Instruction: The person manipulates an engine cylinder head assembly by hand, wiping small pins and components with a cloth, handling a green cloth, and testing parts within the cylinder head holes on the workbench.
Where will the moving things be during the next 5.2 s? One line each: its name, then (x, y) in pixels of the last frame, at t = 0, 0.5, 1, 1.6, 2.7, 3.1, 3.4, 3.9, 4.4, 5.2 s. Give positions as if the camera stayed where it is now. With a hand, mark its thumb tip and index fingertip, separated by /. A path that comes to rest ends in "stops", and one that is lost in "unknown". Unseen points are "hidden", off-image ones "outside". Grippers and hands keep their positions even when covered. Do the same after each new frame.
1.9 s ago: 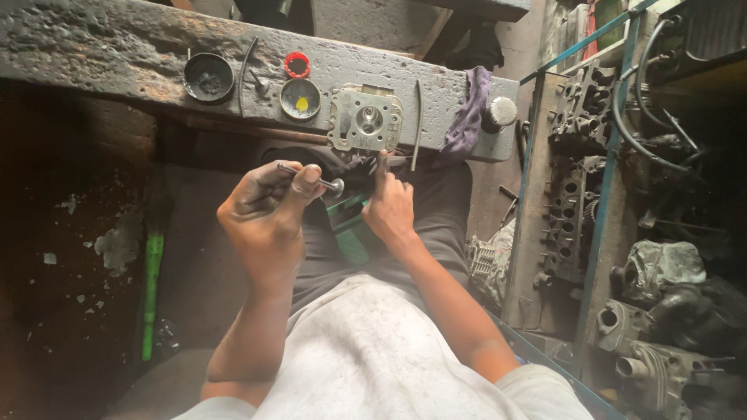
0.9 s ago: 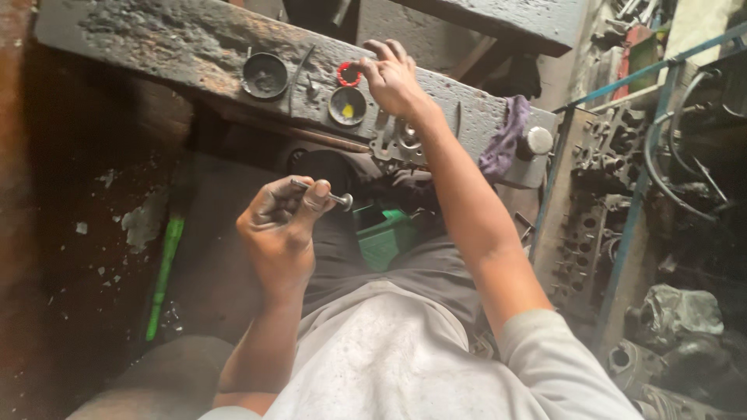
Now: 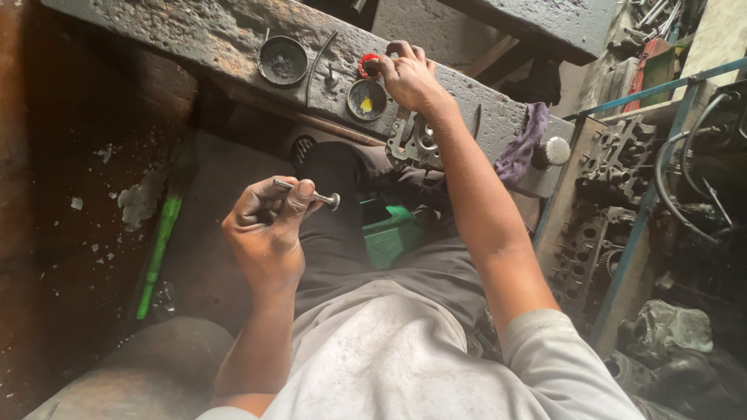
steel engine valve: (316, 196) (329, 162) (408, 174) (410, 177) (446, 169) (436, 134) (429, 139) (424, 141) (421, 135) (417, 139)
left hand: (306, 185)/(297, 183) (321, 152)/(306, 144) (411, 169)/(405, 147) (416, 175)/(417, 157) (443, 186)/(441, 180) (398, 150)/(365, 142) (395, 154)/(398, 157) stops
right hand: (384, 60)/(374, 67) (435, 113)/(395, 92) (490, 192)/(464, 173) (483, 189)/(456, 173) (464, 184)/(526, 140) (444, 139)/(477, 115) (436, 143)/(460, 118) (432, 174)/(450, 122) (429, 179)/(449, 127) (420, 179)/(421, 153)

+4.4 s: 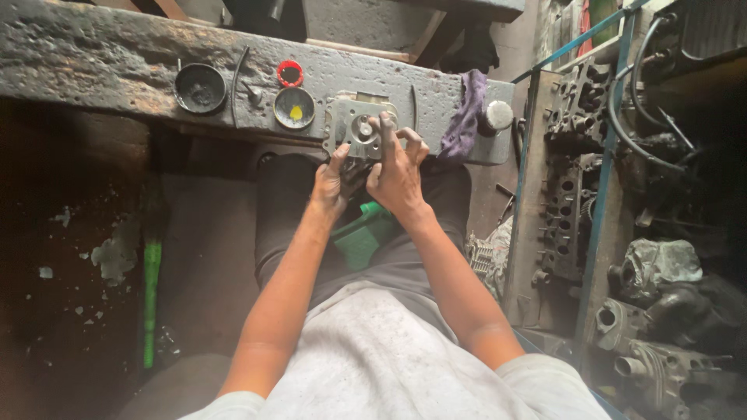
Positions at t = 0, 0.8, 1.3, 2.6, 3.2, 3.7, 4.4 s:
purple cloth: (463, 118) (463, 118) (463, 118) (463, 118) (465, 115) (400, 210) (349, 272)
left hand: (342, 150)/(356, 152) (343, 149)/(354, 151) (343, 149)/(354, 152) (344, 150)/(352, 150) (359, 196)/(371, 213) (367, 198)/(395, 189) (336, 282)/(342, 260)
right hand: (382, 172)/(383, 117) (372, 174)/(367, 148) (366, 170)/(364, 142) (369, 169)/(382, 131) (449, 148)/(469, 135) (411, 239)/(412, 226) (350, 293)/(371, 271)

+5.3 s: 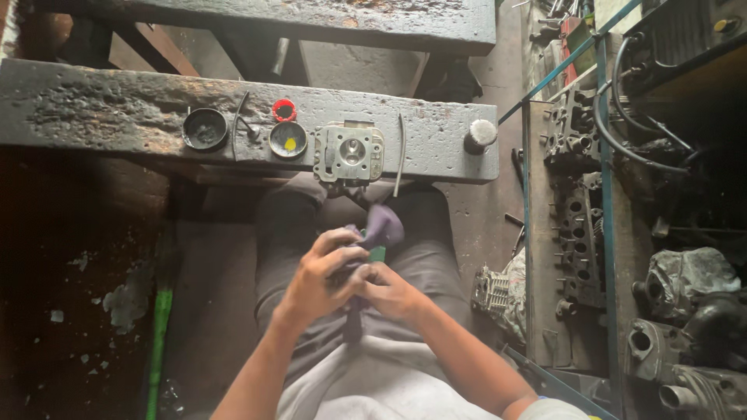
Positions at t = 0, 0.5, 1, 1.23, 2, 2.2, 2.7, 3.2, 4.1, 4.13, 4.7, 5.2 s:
purple cloth: (373, 236) (338, 262) (354, 227) (343, 254) (394, 209) (435, 195) (412, 198) (426, 175) (433, 131) stops
gray rubber hose: (403, 154) (403, 154) (403, 154) (403, 154) (403, 154) (403, 154) (421, 157) (413, 194) (370, 194) (370, 195) (333, 254) (340, 239)
left hand: (348, 264)/(350, 254) (329, 224)/(337, 243) (364, 245)/(363, 231) (338, 223)/(343, 237) (374, 215)/(387, 217) (388, 201)/(392, 212) (396, 195)/(400, 193) (403, 224)/(399, 226) (348, 242)/(360, 251) (349, 244)/(358, 252) (365, 195)/(348, 156) (362, 193)/(353, 162)
right hand: (348, 285)/(337, 286) (349, 278)/(346, 271) (357, 252)/(345, 247) (349, 270)/(340, 260) (408, 203)/(401, 212) (444, 190)/(428, 186) (412, 205)/(415, 201) (422, 170)/(433, 173) (408, 153)/(410, 150) (402, 162)/(399, 160) (347, 192)/(344, 197) (345, 201)/(346, 197)

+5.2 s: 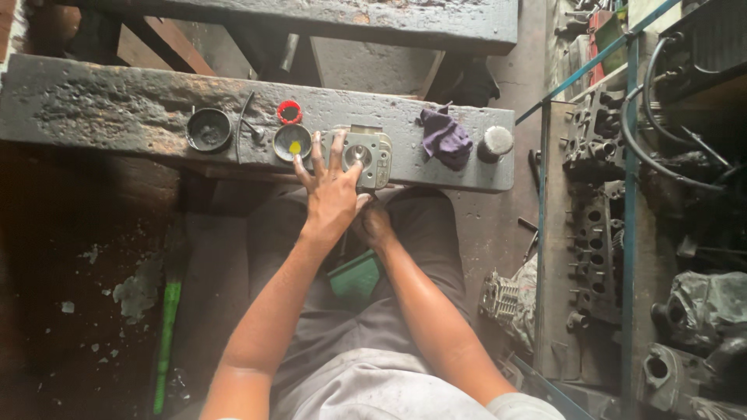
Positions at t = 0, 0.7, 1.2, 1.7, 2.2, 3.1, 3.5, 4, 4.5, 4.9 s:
gray rubber hose: (345, 243) (356, 229) (342, 226) (333, 234) hidden hidden hidden hidden hidden (353, 216)
left hand: (368, 200)/(360, 169) (359, 202)/(363, 164) (341, 187)/(358, 170) (358, 196)/(360, 150) (360, 191)/(344, 151) (334, 205)/(324, 198) (355, 197)/(351, 193) (351, 204)/(349, 201) (358, 203)/(355, 195) (350, 207)/(349, 209)
right hand: (352, 204)/(354, 200) (359, 198)/(358, 177) (358, 194)/(354, 185) (363, 204)/(365, 197) (359, 204)/(358, 195) (354, 208)/(361, 194) (352, 206)/(359, 202) (365, 214)/(367, 208) (380, 190)/(383, 191) (347, 216)/(345, 217)

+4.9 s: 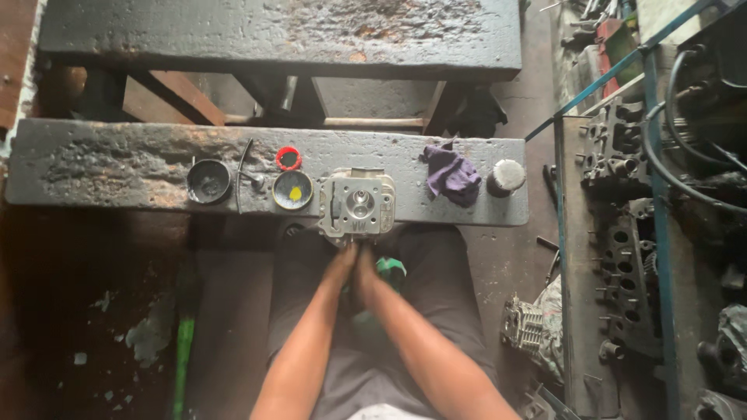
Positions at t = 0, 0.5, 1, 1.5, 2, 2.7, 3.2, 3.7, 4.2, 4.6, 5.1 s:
metal cylinder weight: (505, 177) (505, 177) (505, 177) (505, 177) (475, 166) (360, 184) stops
right hand: (352, 247)/(351, 248) (360, 219)/(357, 219) (371, 204)/(368, 202) (477, 200)/(521, 185) (449, 180)/(481, 154) (345, 208)/(355, 166) (389, 240)/(386, 235) (377, 216)/(372, 211) (354, 234)/(350, 229) (360, 224)/(357, 218) (348, 243)/(347, 238)

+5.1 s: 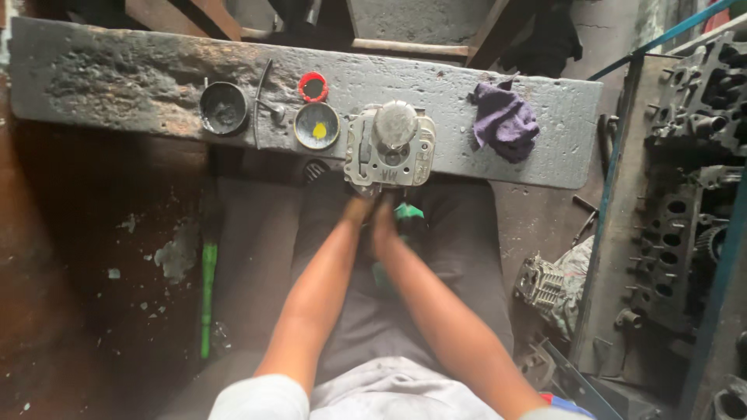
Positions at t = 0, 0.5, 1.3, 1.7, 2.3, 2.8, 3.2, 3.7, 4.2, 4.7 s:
left hand: (386, 178)/(386, 187) (381, 181)/(377, 178) (408, 211)/(394, 183) (406, 213)/(403, 188) (418, 200)/(391, 160) (410, 203)/(389, 165) (354, 189)/(323, 158) (316, 164)/(310, 135) stops
right hand: (377, 193)/(376, 186) (371, 200)/(371, 193) (426, 199)/(424, 190) (382, 198)/(385, 188) (382, 199)/(384, 190) (383, 197)/(386, 191) (387, 196)/(391, 184) stops

